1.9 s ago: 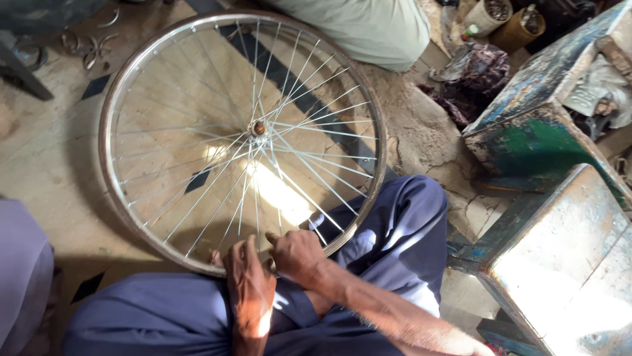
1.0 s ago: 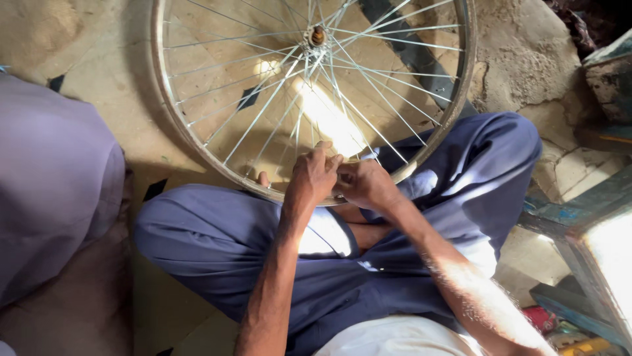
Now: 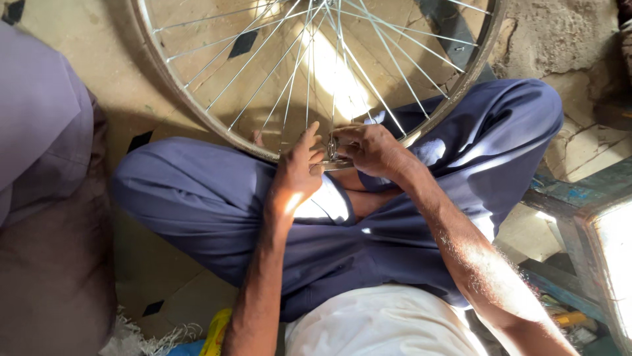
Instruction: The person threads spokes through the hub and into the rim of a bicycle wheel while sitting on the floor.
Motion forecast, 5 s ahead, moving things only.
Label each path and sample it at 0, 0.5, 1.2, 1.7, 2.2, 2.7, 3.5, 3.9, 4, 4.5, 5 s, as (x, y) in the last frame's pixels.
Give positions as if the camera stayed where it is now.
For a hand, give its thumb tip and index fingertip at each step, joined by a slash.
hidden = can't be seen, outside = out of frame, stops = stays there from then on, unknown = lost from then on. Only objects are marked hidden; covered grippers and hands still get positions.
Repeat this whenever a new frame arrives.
spoked metal bicycle wheel: (321, 4) (322, 8) outside outside outside outside (316, 14) (316, 3) outside outside outside
ring-shaped metal spoke wrench: (333, 148) (326, 149) (332, 152) (334, 145) (322, 140) (334, 145) (332, 140) (335, 145) (339, 141) stops
left hand: (315, 166)/(316, 122) (315, 161)/(318, 127) (323, 159)/(321, 140) (328, 166)/(316, 122) (315, 155)/(315, 125) (319, 152)/(320, 132) (325, 141)/(331, 123) (322, 145)/(327, 141) (326, 157)/(328, 133) (333, 153)/(334, 115) (339, 151)/(334, 119)
right hand: (338, 150)/(332, 130) (321, 141)/(339, 141) (332, 155)/(319, 135) (331, 156)/(324, 122) (319, 147)/(321, 133) (332, 149)/(324, 138) (337, 145)/(338, 136) (336, 153)/(336, 115) (341, 153)/(344, 116) (336, 145)/(336, 136) (343, 141)/(338, 131)

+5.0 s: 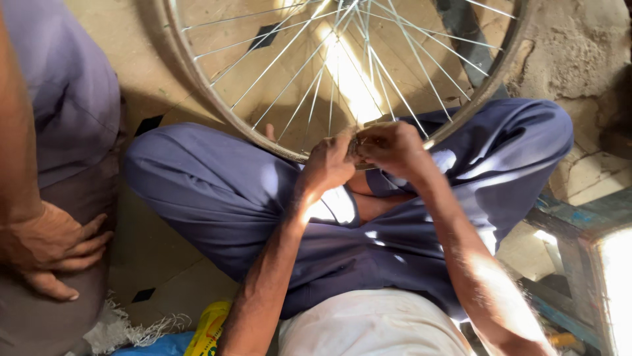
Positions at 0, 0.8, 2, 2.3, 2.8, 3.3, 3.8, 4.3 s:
spoked metal bicycle wheel: (351, 3) (343, 7) (349, 3) (350, 5) (347, 1) outside outside outside
left hand: (354, 155)/(353, 122) (349, 154)/(347, 116) (316, 170)/(318, 140) (316, 166)/(314, 138) (318, 162)/(315, 138) (318, 164)/(316, 139) (318, 159)/(315, 140) (323, 159)/(323, 139)
right hand: (360, 145)/(356, 135) (362, 141)/(359, 125) (355, 167)/(341, 155) (359, 167)/(342, 159) (344, 168)/(339, 154) (342, 171)/(339, 153) (336, 160)/(337, 150) (357, 125)/(355, 115)

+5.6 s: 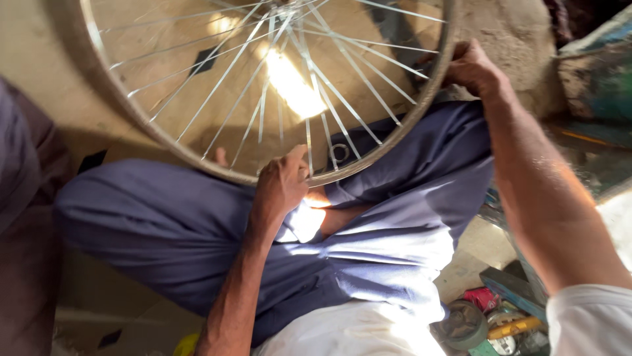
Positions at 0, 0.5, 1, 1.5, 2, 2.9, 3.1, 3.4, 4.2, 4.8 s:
spoked metal bicycle wheel: (283, 12) (281, 29) (287, 31) (267, 28) (272, 30) (271, 31) (272, 36) stops
left hand: (304, 171)/(306, 153) (309, 171)/(307, 155) (277, 145)/(298, 139) (249, 160)/(262, 192) (246, 159)/(254, 152) (237, 154)/(245, 148) (225, 144)/(237, 142) (232, 146)/(236, 144) (242, 145)/(242, 144) (244, 146)/(244, 145)
right hand: (427, 69)/(424, 61) (425, 66)/(424, 66) (444, 77)/(434, 77) (314, 180)/(307, 183) (312, 180)/(312, 182) (310, 173)/(311, 172) (309, 179)/(313, 177) (306, 175)/(302, 172) (309, 186)/(295, 175) (303, 176)/(299, 177)

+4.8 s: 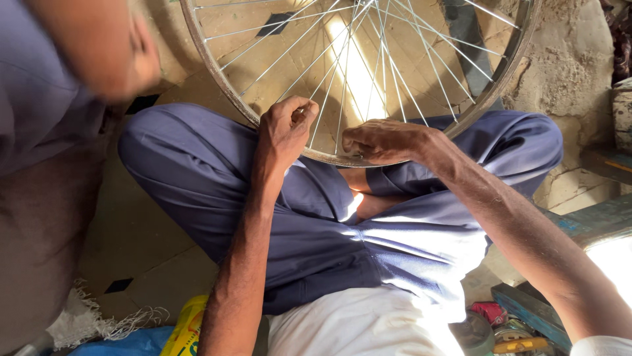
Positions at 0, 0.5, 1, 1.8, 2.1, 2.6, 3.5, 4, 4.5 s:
spoked metal bicycle wheel: (367, 3) (371, 4) (383, 11) (385, 3) (385, 0) outside (364, 20) (368, 33) (415, 1)
left hand: (315, 105)/(310, 106) (337, 145)/(346, 158) (361, 176)/(365, 167) (380, 211)/(385, 214) (382, 124)/(371, 122) (377, 126)/(369, 136) (352, 127)/(344, 137) (353, 137)/(345, 145) (374, 152)/(370, 156)
right hand: (356, 150)/(351, 151) (370, 168)/(362, 153) (378, 181)/(372, 148) (409, 115)/(423, 100) (393, 80)/(394, 91) (407, 111)/(401, 120) (387, 127)/(382, 130) (389, 131)/(388, 126) (330, 109)/(323, 141)

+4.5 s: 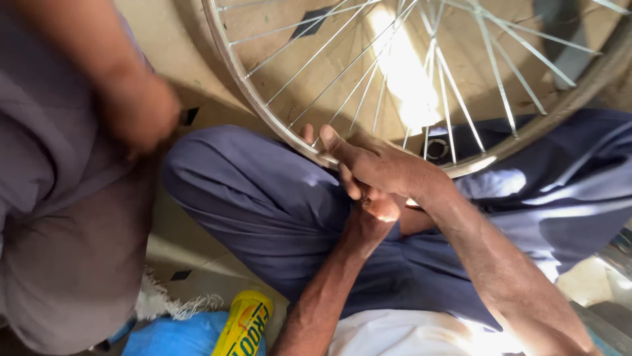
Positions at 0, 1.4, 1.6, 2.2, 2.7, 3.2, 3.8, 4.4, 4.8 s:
spoked metal bicycle wheel: (434, 3) outside outside outside (403, 28) outside outside outside outside
left hand: (402, 163)/(399, 166) (385, 162)/(373, 166) (350, 155)/(342, 164) (297, 126)/(293, 124) (342, 144)/(358, 147) (483, 211)/(475, 181) (394, 150)/(382, 122) (390, 150)/(382, 127) (385, 151)/(378, 128)
right hand: (343, 134)/(343, 162) (491, 130)/(494, 137) (448, 156)/(445, 153) (381, 164)/(422, 123) (456, 161)/(439, 153) (515, 149)/(494, 159) (594, 71)/(597, 59) (577, 77)/(583, 60) (595, 67)/(602, 47)

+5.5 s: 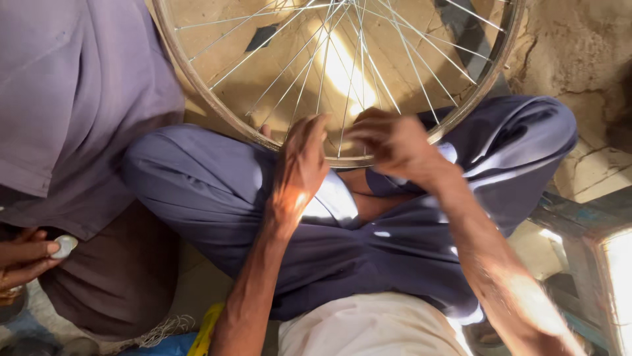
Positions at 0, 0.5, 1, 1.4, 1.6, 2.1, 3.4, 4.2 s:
spoked metal bicycle wheel: (348, 3) outside outside outside outside outside outside outside
ring-shaped metal spoke wrench: (389, 142) (389, 142) (389, 142) (389, 142) (389, 142) hidden (348, 131) (355, 140)
left hand: (319, 146)/(324, 118) (313, 177)/(308, 157) (310, 176)/(304, 155) (350, 183)/(329, 163) (331, 169)/(327, 161) (333, 171)/(322, 162) (322, 162)/(320, 130) (337, 144)/(344, 127)
right hand: (371, 148)/(357, 131) (337, 163)/(338, 155) (347, 145)/(346, 134) (409, 137)/(402, 134) (400, 128)/(401, 129) (393, 115)/(393, 113) (345, 139)/(350, 120) (357, 156)/(356, 125)

